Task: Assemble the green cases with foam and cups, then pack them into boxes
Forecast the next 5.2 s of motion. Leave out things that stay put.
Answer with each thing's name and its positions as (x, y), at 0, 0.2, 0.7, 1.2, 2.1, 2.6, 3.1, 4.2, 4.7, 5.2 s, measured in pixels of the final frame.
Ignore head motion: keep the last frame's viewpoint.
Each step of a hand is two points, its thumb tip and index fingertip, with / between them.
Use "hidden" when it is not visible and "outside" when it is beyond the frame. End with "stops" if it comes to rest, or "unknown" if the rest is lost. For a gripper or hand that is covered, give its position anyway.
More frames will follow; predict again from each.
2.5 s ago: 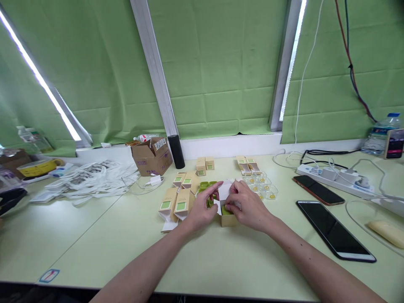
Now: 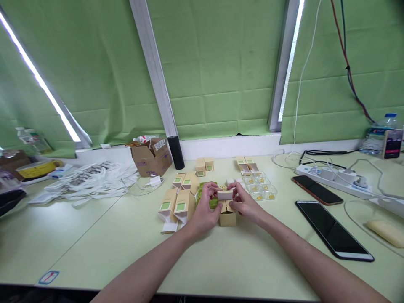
small tan cardboard box: (227, 213) (227, 214) (227, 214) (227, 216) (227, 215) (227, 214) (227, 213) (227, 212) (229, 212) (223, 186)
left hand: (222, 205)/(218, 189) (221, 206)/(223, 197) (221, 205)/(223, 201) (218, 205)/(220, 206) (219, 213)/(219, 215) (220, 214)/(219, 218) (212, 204)/(219, 204) (215, 201)/(213, 207) (228, 221)/(237, 198) (222, 190)/(229, 172)
right hand: (230, 204)/(228, 191) (230, 205)/(228, 193) (232, 203)/(230, 200) (232, 209)/(233, 209) (236, 213)/(235, 214) (236, 213)/(236, 216) (237, 215)/(230, 199) (246, 195)/(240, 191) (245, 194)/(241, 190) (244, 193)/(239, 187)

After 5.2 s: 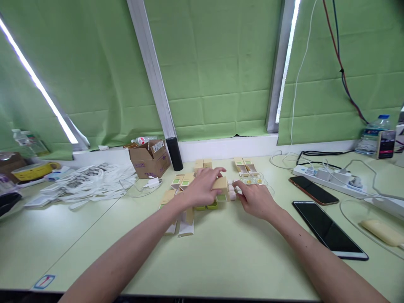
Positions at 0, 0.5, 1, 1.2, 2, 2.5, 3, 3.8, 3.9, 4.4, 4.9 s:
small tan cardboard box: (220, 187) (211, 171) (214, 170) (208, 168) stops
green plastic case: hidden (212, 203) (212, 203) (212, 203) (212, 203) (212, 203) (212, 203) (212, 203) (212, 203) (218, 198) (221, 197)
left hand: (220, 191)/(226, 174) (210, 172)/(215, 160) (211, 177)/(215, 168) (217, 183)/(216, 177) (218, 180)/(215, 170) (220, 180)/(218, 175) (208, 199)/(208, 205) (204, 207)/(203, 214) (202, 208)/(204, 214) (206, 208)/(208, 214) (211, 202)/(214, 208)
right hand: (242, 194)/(237, 188) (239, 197)/(234, 190) (237, 200)/(231, 193) (238, 200)/(231, 193) (236, 202)/(230, 195) (235, 204)/(231, 200) (230, 211)/(228, 211) (230, 215)/(226, 216) (229, 215)/(226, 214) (225, 208)/(222, 194) (225, 205)/(222, 192)

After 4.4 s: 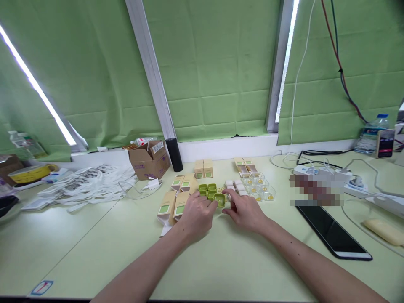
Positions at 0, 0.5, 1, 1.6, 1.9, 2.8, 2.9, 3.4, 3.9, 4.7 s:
green plastic case: (220, 199) (222, 198) (223, 195) (223, 197) (222, 198) (211, 186) stops
left hand: (207, 209)/(210, 215) (213, 204)/(216, 209) (216, 201)/(220, 204) (215, 197)/(216, 191) (215, 200)/(224, 188) (213, 193)/(210, 181) (210, 191)/(208, 179) (206, 188)/(210, 181) (205, 187)/(209, 182) (207, 189)/(206, 180)
right hand: (227, 209)/(223, 195) (226, 206)/(223, 193) (228, 203)/(222, 188) (223, 200)/(220, 195) (227, 192)/(229, 205) (232, 199)/(228, 202) (233, 203)/(226, 206) (232, 206)/(228, 210) (238, 204)/(223, 202) (228, 194)/(230, 189)

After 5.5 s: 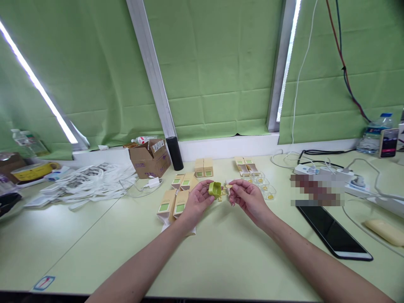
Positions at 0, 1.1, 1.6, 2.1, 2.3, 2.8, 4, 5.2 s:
green plastic case: (215, 189) (221, 196) (221, 197) (222, 199) (222, 199) (219, 193) (222, 196) (222, 196)
small yellow plastic clip: (226, 187) (225, 196) (225, 197) (224, 195) (224, 195) (224, 193) (217, 195) (217, 195)
left hand: (216, 197)/(212, 183) (224, 205)/(220, 190) (226, 207)/(221, 191) (227, 209)/(223, 192) (227, 209)/(223, 192) (221, 202)/(218, 186) (219, 196)/(217, 200) (218, 195)/(215, 199)
right hand: (232, 186)/(230, 187) (231, 196)/(224, 194) (229, 197)/(224, 198) (229, 198)/(224, 202) (229, 198)/(225, 203) (229, 202)/(225, 187) (227, 202)/(222, 191) (226, 200)/(223, 190)

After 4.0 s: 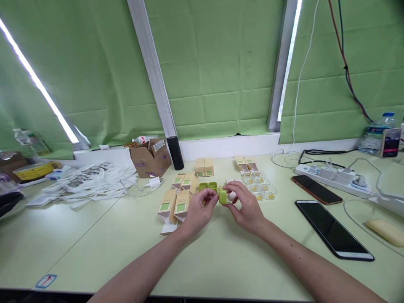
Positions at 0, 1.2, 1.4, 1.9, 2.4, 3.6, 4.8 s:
left hand: (220, 195)/(218, 200) (219, 194)/(216, 199) (218, 194)/(215, 199) (213, 191)/(212, 190) (220, 202)/(220, 185) stops
right hand: (228, 201)/(223, 190) (227, 200)/(223, 189) (228, 200)/(224, 189) (230, 198)/(227, 186) (230, 200)/(223, 185) (229, 202)/(220, 196) (228, 202)/(221, 198)

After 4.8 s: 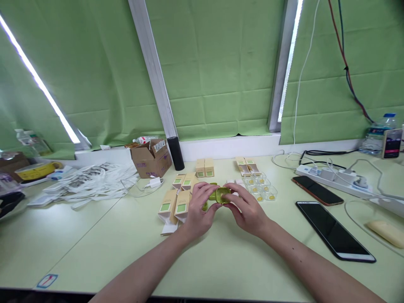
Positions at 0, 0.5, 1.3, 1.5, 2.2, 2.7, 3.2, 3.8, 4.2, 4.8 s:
green plastic case: (223, 195) (223, 195) (219, 198) (221, 195) (215, 191) (209, 184) (209, 184) (210, 185) (212, 186) (216, 190)
small yellow plastic clip: hidden (222, 195) (218, 199) (221, 195) (215, 194) (209, 184) (209, 184) (210, 185) (212, 187) (217, 191)
white foam block: hidden hidden hidden hidden hidden (244, 194) (243, 194) (233, 185) (233, 186) (229, 188)
left hand: (220, 202)/(220, 188) (221, 202)/(220, 187) (214, 190)/(215, 205) (213, 192)/(216, 205) (221, 200)/(217, 185) (208, 187)/(207, 179) (209, 188)/(206, 179) (209, 188)/(207, 179) (210, 187)/(212, 180) (215, 189)/(216, 185)
right hand: (229, 202)/(221, 199) (228, 203)/(223, 191) (226, 203)/(220, 190) (225, 200)/(222, 188) (234, 187)/(227, 187) (248, 192)/(242, 188) (248, 195)/(244, 191) (237, 185)/(233, 184) (235, 189)/(234, 182) (229, 191)/(229, 184)

